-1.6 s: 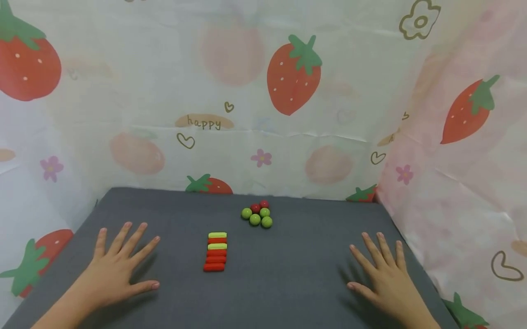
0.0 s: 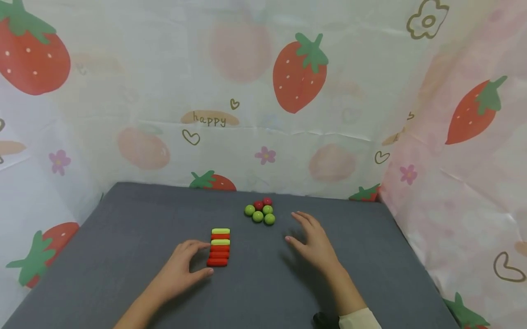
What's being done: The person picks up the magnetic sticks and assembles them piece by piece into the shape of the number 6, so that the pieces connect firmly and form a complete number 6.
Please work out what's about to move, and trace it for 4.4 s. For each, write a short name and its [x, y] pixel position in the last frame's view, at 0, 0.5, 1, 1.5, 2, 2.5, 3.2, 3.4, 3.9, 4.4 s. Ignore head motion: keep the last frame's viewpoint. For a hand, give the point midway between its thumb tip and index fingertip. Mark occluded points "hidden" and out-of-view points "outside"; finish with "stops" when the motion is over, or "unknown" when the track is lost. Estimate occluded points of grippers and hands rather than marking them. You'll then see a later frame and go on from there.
green magnetic ball: [269, 219] [269, 219] [269, 219] [269, 220] [273, 225] [278, 236] [279, 246] stops
red magnetic stick: [217, 262] [217, 262] [217, 263] [217, 265] [217, 265] [217, 265] [217, 263] [221, 258] [243, 239] [259, 235]
left hand: [214, 252] [213, 256] [214, 257] [214, 258] [213, 258] [214, 258] [214, 255] [218, 251] [239, 233] [253, 230]
right hand: [284, 222] [272, 216] [268, 215] [265, 215] [268, 219] [275, 229] [275, 239] stops

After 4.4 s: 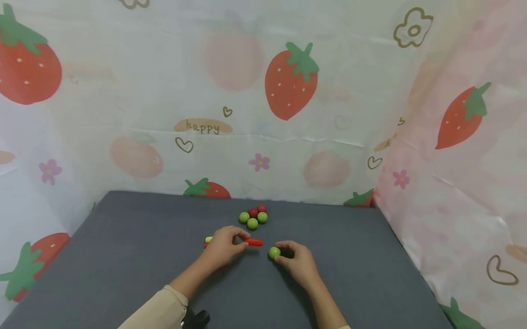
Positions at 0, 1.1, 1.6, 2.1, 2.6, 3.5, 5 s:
green magnetic ball: [252, 223] [252, 223] [252, 223] [252, 223] [252, 223] [252, 224] [251, 242]
red magnetic stick: [253, 242] [263, 252] [268, 255] stops
left hand: [248, 237] [256, 245] [262, 248] [262, 249] [254, 230] [253, 219] [251, 237]

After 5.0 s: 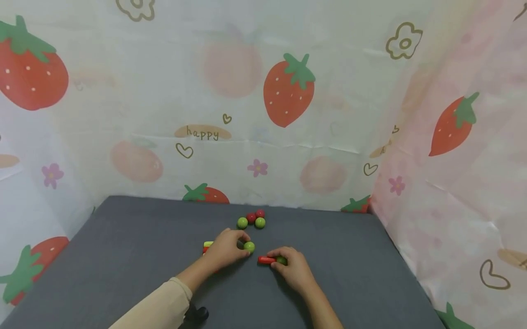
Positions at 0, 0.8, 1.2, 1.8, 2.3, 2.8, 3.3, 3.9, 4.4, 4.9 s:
green magnetic ball: [282, 261] [280, 261] [279, 261] [279, 262] [280, 261] [280, 262] [280, 261] [279, 261] [278, 260] [275, 253]
green magnetic ball: [249, 247] [251, 258] [250, 260] [250, 261] [250, 261] [250, 261] [250, 261] [250, 260] [249, 260] [247, 253]
left hand: [249, 241] [251, 252] [250, 254] [237, 249] [219, 254] [206, 260] [206, 262] [209, 265] [212, 266] [216, 263]

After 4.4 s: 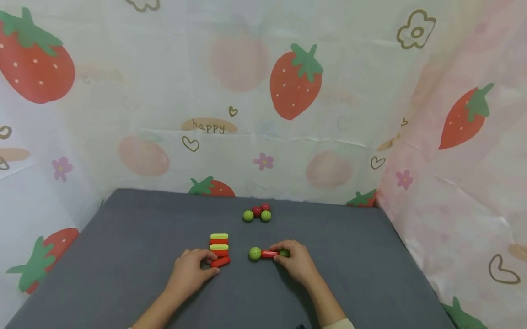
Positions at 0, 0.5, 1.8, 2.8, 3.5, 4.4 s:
green magnetic ball: [284, 253] [281, 246] stops
green magnetic ball: [255, 253] [253, 247] stops
red magnetic stick: [221, 262] [223, 260] [242, 253] [251, 256] stops
left hand: [219, 259] [223, 256] [241, 251] [250, 253] stops
right hand: [268, 247] [266, 241] [263, 239] [264, 238] [264, 239] [266, 218]

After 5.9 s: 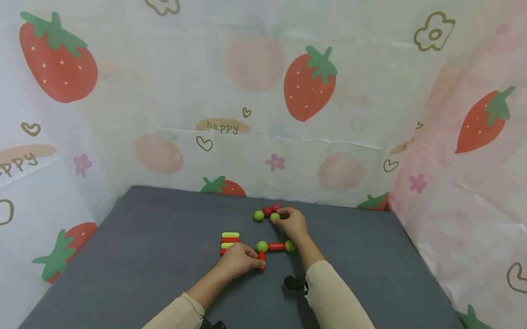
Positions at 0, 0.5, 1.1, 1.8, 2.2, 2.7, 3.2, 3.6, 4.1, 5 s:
green magnetic ball: [275, 218] [277, 219] [276, 237] [268, 266] [263, 274] stops
left hand: [260, 257] [260, 257] [260, 256] [261, 251] [262, 252] [262, 252] [262, 254] [261, 253] [243, 242] [226, 247]
right hand: [271, 213] [273, 214] [273, 231] [265, 258] [261, 266] stops

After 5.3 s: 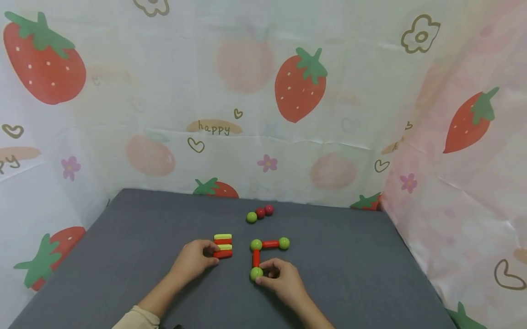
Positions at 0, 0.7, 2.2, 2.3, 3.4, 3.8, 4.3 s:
green magnetic ball: [284, 243] [283, 242] [280, 233] stops
green magnetic ball: [256, 245] [256, 244] [254, 233] stops
green magnetic ball: [256, 274] [256, 273] [253, 259] stops
red magnetic stick: [270, 244] [270, 243] [267, 234] stops
red magnetic stick: [256, 259] [256, 258] [253, 246] stops
red magnetic stick: [223, 254] [222, 256] [236, 271] [240, 271] [245, 271] [248, 271] [250, 272]
left hand: [219, 250] [219, 252] [233, 267] [235, 268] [243, 271] [246, 271] [249, 271]
right hand: [255, 266] [254, 265] [251, 252] stops

